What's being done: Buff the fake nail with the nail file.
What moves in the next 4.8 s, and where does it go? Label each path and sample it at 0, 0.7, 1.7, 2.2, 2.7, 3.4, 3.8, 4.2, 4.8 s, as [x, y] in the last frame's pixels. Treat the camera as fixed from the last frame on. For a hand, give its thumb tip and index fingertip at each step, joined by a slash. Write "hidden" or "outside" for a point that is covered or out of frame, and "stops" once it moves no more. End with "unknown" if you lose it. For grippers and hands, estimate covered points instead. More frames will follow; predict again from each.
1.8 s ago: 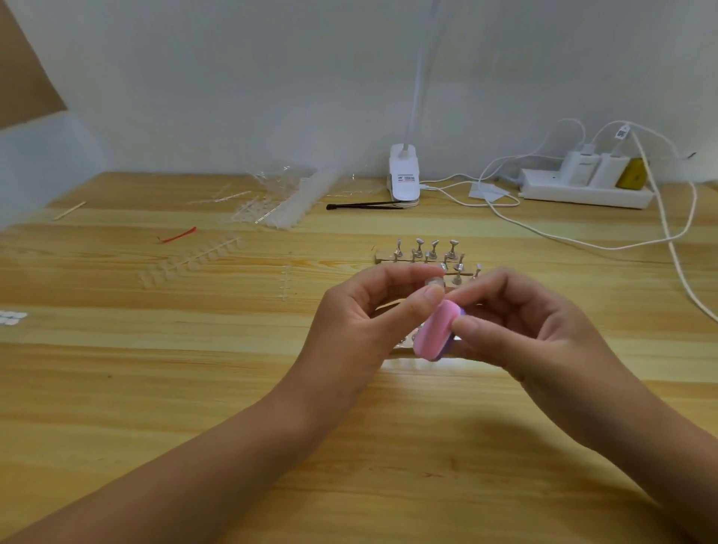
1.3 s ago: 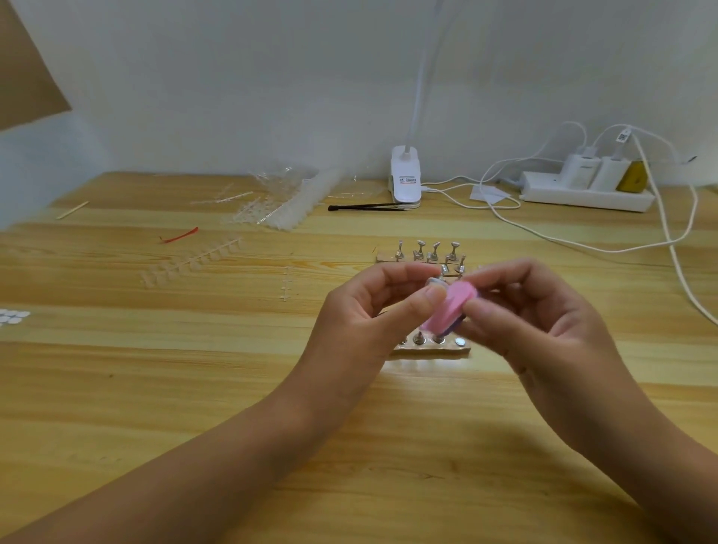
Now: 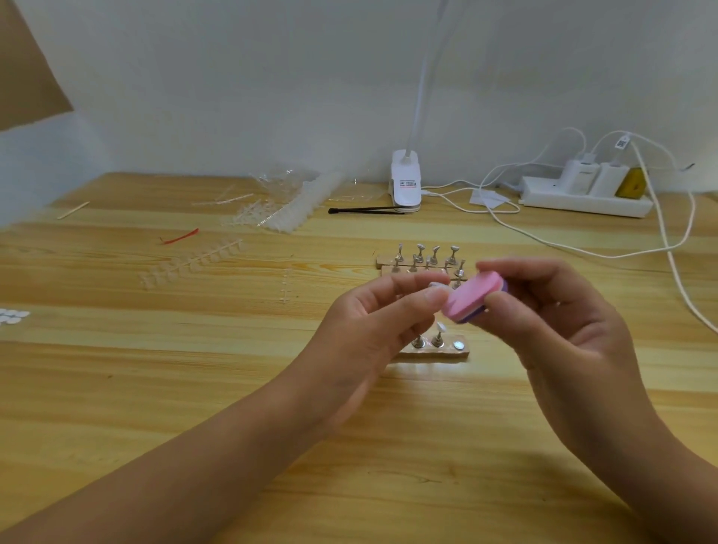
pink and purple nail buffer: [475, 297] [500, 279] [473, 320] [465, 323] [455, 327] [464, 315] [464, 316] [482, 297] [469, 303]
single clear fake nail: [441, 287] [445, 296] [454, 305] [451, 308] [444, 292] [450, 298] [436, 291] [452, 308] [448, 298]
left hand: [447, 298]/[456, 281] [444, 304]/[440, 274] [449, 309]/[452, 304] [444, 312]/[450, 308] [444, 297]/[446, 296] [445, 306]/[450, 302] [431, 294]/[438, 282] [450, 315]/[450, 308] [453, 305]/[447, 301]
right hand: [482, 301]/[483, 271] [521, 295]/[512, 264] [480, 312]/[479, 291] [469, 317]/[473, 293] [480, 317]/[467, 298] [476, 303]/[478, 292] [486, 307]/[470, 286] [497, 289]/[490, 270] [493, 309]/[487, 284]

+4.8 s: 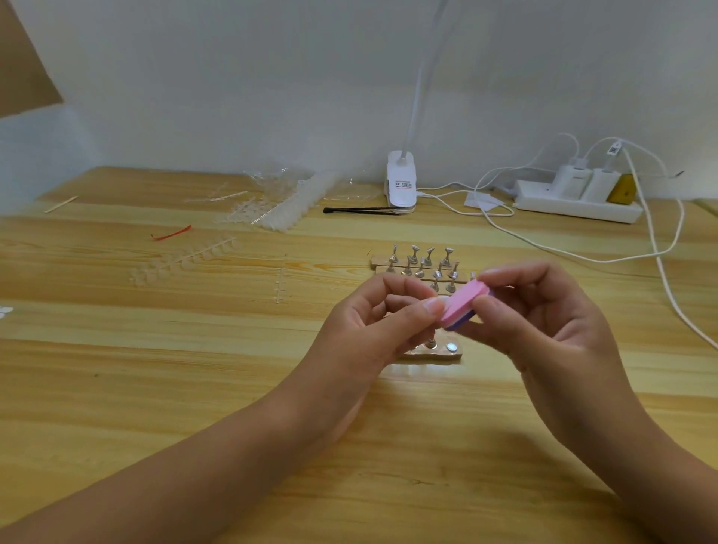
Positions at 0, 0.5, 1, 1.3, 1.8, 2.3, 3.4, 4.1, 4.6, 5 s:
pink and purple nail buffer: [463, 305] [458, 308] [455, 311] [445, 318] [447, 316] [469, 298] [453, 317] [448, 316] [431, 334] [463, 299]
left hand: [447, 308]/[441, 303] [445, 309]/[439, 305] [442, 308]/[440, 305] [439, 308]/[439, 303] [439, 310]/[441, 301] [439, 309]/[437, 302] [438, 313]/[443, 303] [429, 299]/[437, 294] [425, 301]/[427, 301] [424, 297]/[426, 300]
right hand: [487, 312]/[481, 287] [484, 307]/[474, 289] [474, 311]/[472, 291] [474, 312]/[473, 293] [466, 311]/[470, 292] [482, 305]/[485, 285] [478, 312]/[476, 292] [463, 310]/[471, 294] [458, 324]/[455, 303] [489, 298]/[484, 281]

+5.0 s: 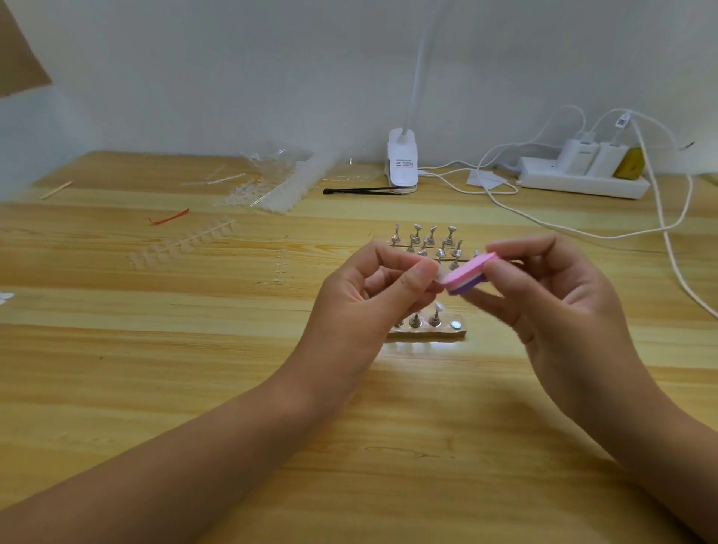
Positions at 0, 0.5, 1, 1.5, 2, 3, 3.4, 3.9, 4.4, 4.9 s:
pink and purple nail buffer: [469, 273] [458, 289] [438, 319] [478, 271] [455, 285] [434, 296] [443, 287] [451, 277] [455, 274] [434, 302]
left hand: [429, 271]/[431, 275] [434, 274]/[434, 276] [438, 276]/[431, 272] [434, 270]/[418, 263] [431, 272]/[416, 263] [423, 259]/[403, 257] [424, 265]/[406, 261] [427, 266]/[392, 263] [425, 263]/[380, 266] [425, 265]/[376, 270]
right hand: [496, 269]/[491, 254] [476, 283]/[484, 267] [458, 308]/[459, 290] [500, 266]/[495, 250] [483, 279]/[479, 266] [457, 302]/[445, 275] [470, 291]/[455, 271] [477, 282]/[469, 266] [481, 275]/[478, 267] [453, 293]/[457, 277]

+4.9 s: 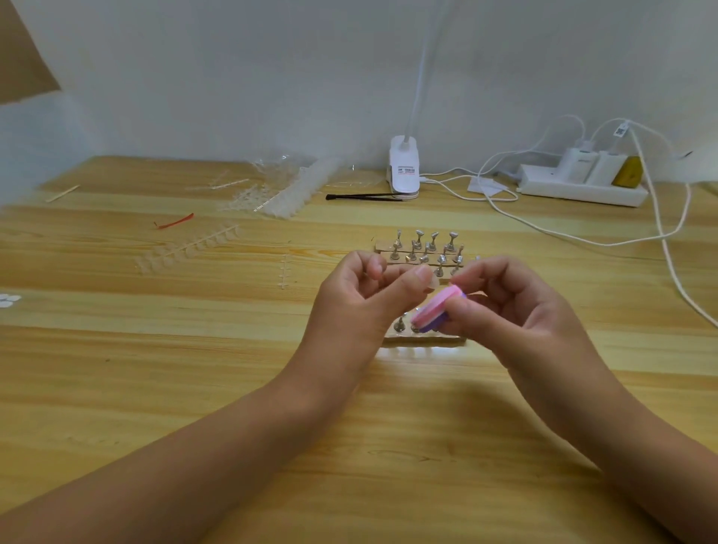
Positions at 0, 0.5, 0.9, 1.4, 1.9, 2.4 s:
pink and purple nail buffer: [438, 307] [462, 297] [510, 285] [522, 301] stops
single clear fake nail: [432, 282] [438, 285] [449, 293] [460, 311] hidden hidden
metal nail holder peg: hidden hidden hidden hidden [461, 341] [473, 301]
left hand: [427, 272]/[380, 275] [432, 275]/[383, 281] [453, 277]/[393, 279] [461, 305]/[410, 289] [461, 327]/[417, 306] [440, 266]/[422, 276]
right hand: [455, 299]/[459, 283] [478, 285]/[482, 274] [504, 293]/[501, 285] [467, 330]/[455, 282] [466, 344]/[442, 315] [481, 300]/[471, 282]

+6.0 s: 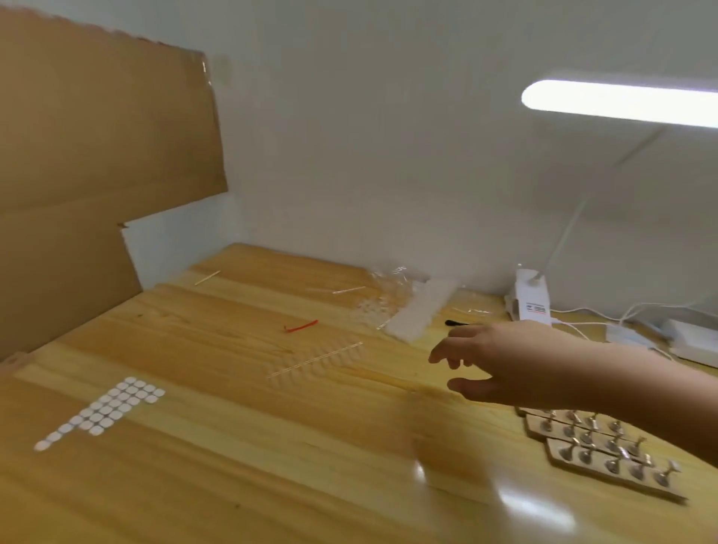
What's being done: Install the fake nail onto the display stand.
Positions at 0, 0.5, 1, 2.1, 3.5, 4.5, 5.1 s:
metal nail holder peg: [666, 474] [666, 474] [666, 474] [666, 474] hidden [659, 498] [681, 507]
wooden nail display stand: [615, 471] [615, 471] [615, 471] [615, 471] [615, 471] [610, 502] [630, 517]
strip of clear fake nails: [334, 356] hidden hidden [461, 325] outside outside outside
strip of clear fake nails: [294, 371] hidden hidden [430, 336] hidden [438, 480] [438, 480]

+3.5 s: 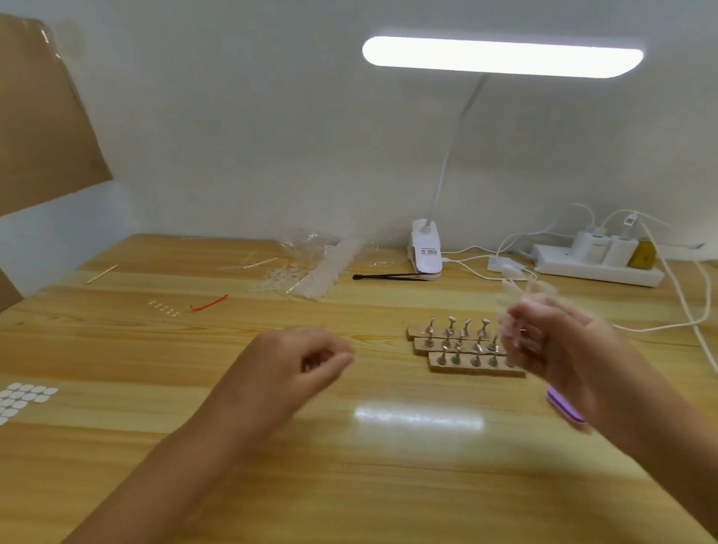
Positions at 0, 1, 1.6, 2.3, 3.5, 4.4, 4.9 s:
wooden nail display stand: [476, 365] [468, 386] stops
strip of clear fake nails: [530, 303] [539, 358] [477, 398] [464, 408] [354, 331] [397, 346] [422, 384]
left hand: [354, 355]/[353, 368] [436, 404]/[430, 348] [489, 405]/[481, 423] [489, 428]/[491, 433] [362, 334]/[382, 331] [396, 347]/[422, 350] [427, 383]/[457, 387]
right hand: [515, 309]/[508, 322] [543, 340]/[527, 364] [516, 416]/[499, 406] [512, 414]/[510, 407] [447, 370]/[443, 359] [452, 358]/[437, 343] [437, 373]/[443, 361]

